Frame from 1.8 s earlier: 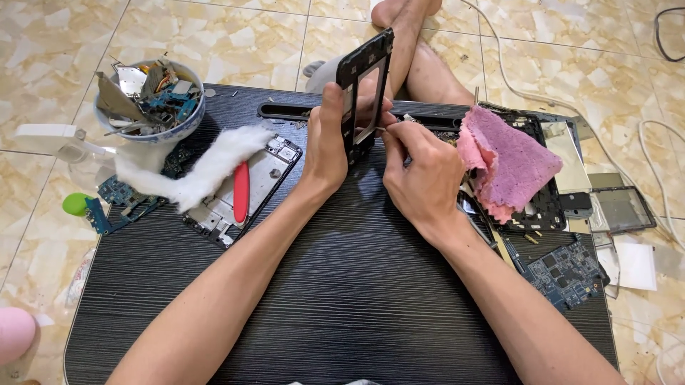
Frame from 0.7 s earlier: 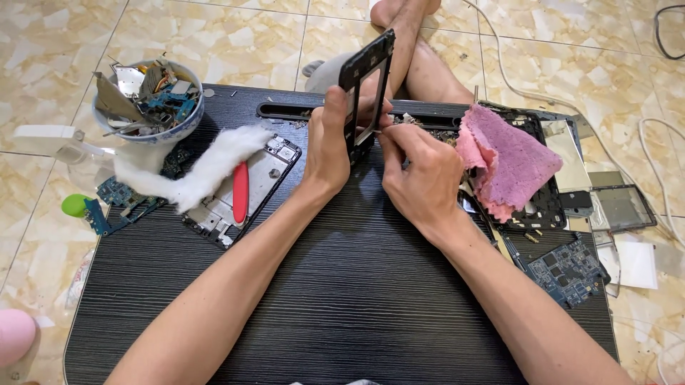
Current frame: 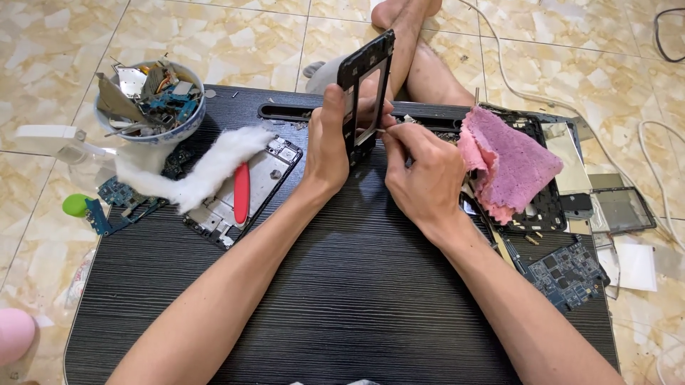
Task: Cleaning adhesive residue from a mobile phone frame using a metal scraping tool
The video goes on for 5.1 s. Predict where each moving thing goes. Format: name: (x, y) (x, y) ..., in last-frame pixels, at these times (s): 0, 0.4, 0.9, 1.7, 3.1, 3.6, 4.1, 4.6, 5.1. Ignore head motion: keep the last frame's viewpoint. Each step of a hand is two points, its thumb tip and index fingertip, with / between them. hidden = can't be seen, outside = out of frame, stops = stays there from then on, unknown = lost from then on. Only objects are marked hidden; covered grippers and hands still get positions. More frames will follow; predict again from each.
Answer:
left hand: (332, 87)/(391, 111) (331, 85)/(392, 111) (332, 86)/(392, 111) (344, 94)/(393, 110) (337, 92)/(393, 111) (339, 93)/(393, 109) (332, 91)/(390, 110) stops
right hand: (386, 131)/(382, 136) (388, 132)/(385, 136) (386, 132)/(384, 136) (389, 129)/(387, 139) (388, 134)/(385, 145) (387, 133)/(387, 143) (390, 135)/(389, 146) stops

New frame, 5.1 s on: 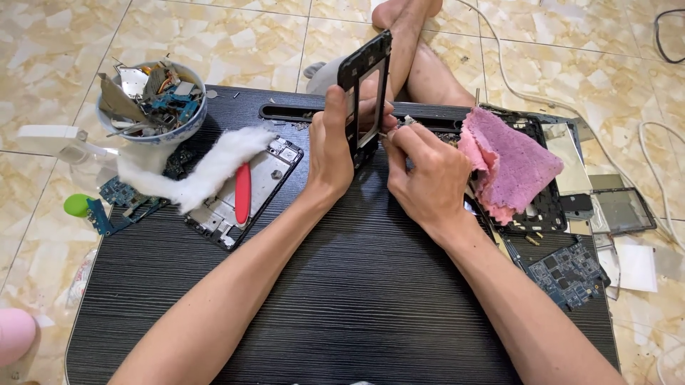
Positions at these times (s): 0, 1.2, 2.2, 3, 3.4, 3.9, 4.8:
black phone frame: (366, 98) (372, 99) (375, 98) stops
left hand: (332, 88)/(391, 111) (339, 92)/(396, 111) (345, 93)/(399, 110) (350, 97)/(398, 117) stops
right hand: (387, 139)/(392, 151) (391, 134)/(397, 148) (392, 132)/(385, 129) (398, 135)/(393, 148) (397, 134)/(394, 150) (398, 133)/(398, 152) (400, 135)/(391, 146)

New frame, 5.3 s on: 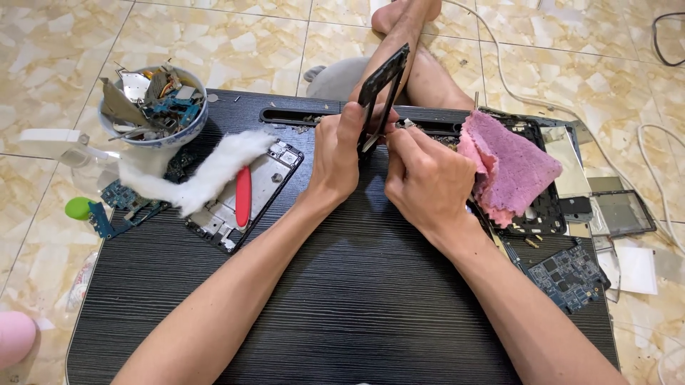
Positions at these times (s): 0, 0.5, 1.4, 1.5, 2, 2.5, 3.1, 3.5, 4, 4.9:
left hand: (352, 102)/(398, 125) (355, 103)/(399, 122) (352, 103)/(398, 123) (353, 102)/(396, 124) (351, 101)/(397, 123) (342, 98)/(397, 123) (339, 97)/(397, 122) (335, 97)/(397, 120) (340, 100)/(398, 120) (348, 101)/(401, 122)
right hand: (396, 138)/(388, 148) (399, 139)/(389, 148) (400, 143)/(388, 152) (402, 140)/(391, 148) (400, 139)/(389, 149) (390, 144)/(385, 159) (392, 146)/(386, 160) (385, 147)/(381, 162) (394, 141)/(389, 158) (400, 148)/(388, 154)

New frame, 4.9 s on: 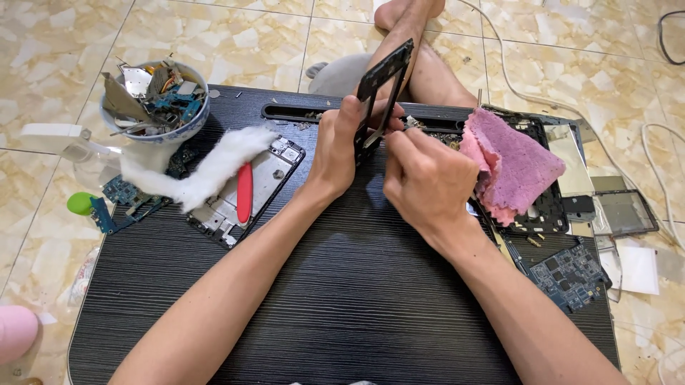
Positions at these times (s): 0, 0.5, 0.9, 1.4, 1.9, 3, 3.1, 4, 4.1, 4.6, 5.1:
black phone frame: (381, 99) (381, 98) (382, 99) (381, 99) (345, 94) (356, 99) (357, 99) (358, 102) stops
metal tweezers scraping tool: (382, 136) (381, 136) (382, 136) (380, 138) (402, 152) (428, 150) (427, 150) (422, 158) (424, 158) stops
left hand: (350, 96)/(403, 118) (352, 94)/(403, 118) (351, 94)/(402, 115) (348, 94)/(401, 114) (296, 78)/(384, 83) (315, 84)/(391, 95) (316, 83)/(391, 96) (317, 85)/(387, 100) (320, 88)/(387, 101) stops
right hand: (402, 144)/(389, 150) (398, 140)/(390, 153) (404, 142)/(389, 150) (399, 147)/(380, 151) (398, 152)/(414, 103) (385, 138)/(395, 145) (386, 138)/(397, 148) (382, 145)/(393, 154) stops

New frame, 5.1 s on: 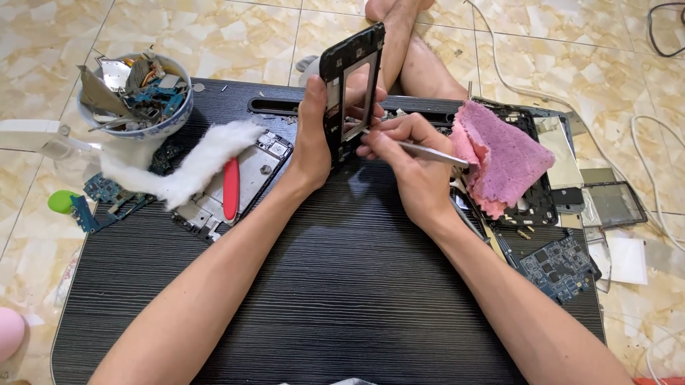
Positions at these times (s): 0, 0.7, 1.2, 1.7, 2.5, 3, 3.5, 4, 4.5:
black phone frame: (352, 94) (345, 95) (276, 59) (264, 57) (332, 97) stops
metal tweezers scraping tool: (420, 150) (415, 156) (351, 184) (331, 166) (393, 166) (380, 178) (396, 170) (396, 164) (389, 169)
left hand: (310, 80)/(379, 96) (301, 76)/(378, 92) (212, 29)/(313, 28) (196, 27)/(303, 26) (281, 65)/(359, 61) stops
right hand: (375, 138)/(383, 146) (369, 146)/(375, 154) (315, 194)/(327, 186) (293, 167)/(301, 172) (363, 151)/(368, 160) (351, 155)/(362, 170) (368, 145)/(380, 161) (374, 139)/(386, 159) (363, 146)/(376, 161)

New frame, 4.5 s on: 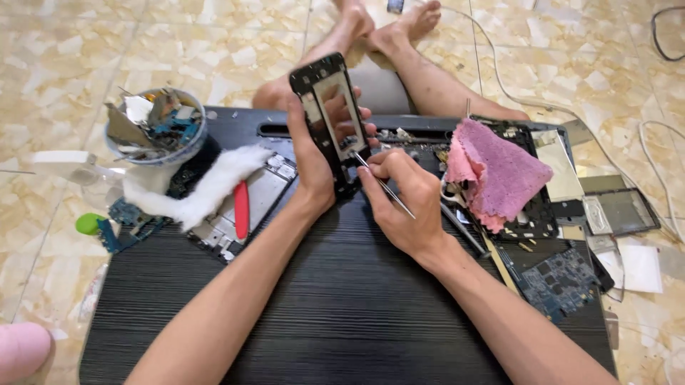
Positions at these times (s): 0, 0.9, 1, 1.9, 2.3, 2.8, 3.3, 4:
metal tweezers scraping tool: (385, 186) (395, 181) (401, 179) (406, 184) (403, 190) (409, 186) (382, 205) (399, 192)
left hand: (286, 97)/(357, 88) (289, 94)/(361, 85) (292, 96)/(363, 85) (302, 102)/(373, 94) (302, 103)/(375, 96) (298, 103)/(378, 94) (298, 102)/(373, 96) (299, 100)/(373, 95)
right hand: (360, 166)/(372, 179) (367, 160)/(381, 172) (372, 158)/(385, 169) (376, 166)/(388, 178) (373, 172)/(387, 185) (383, 168)/(397, 182) (358, 184)/(370, 195) (370, 172)/(385, 185)

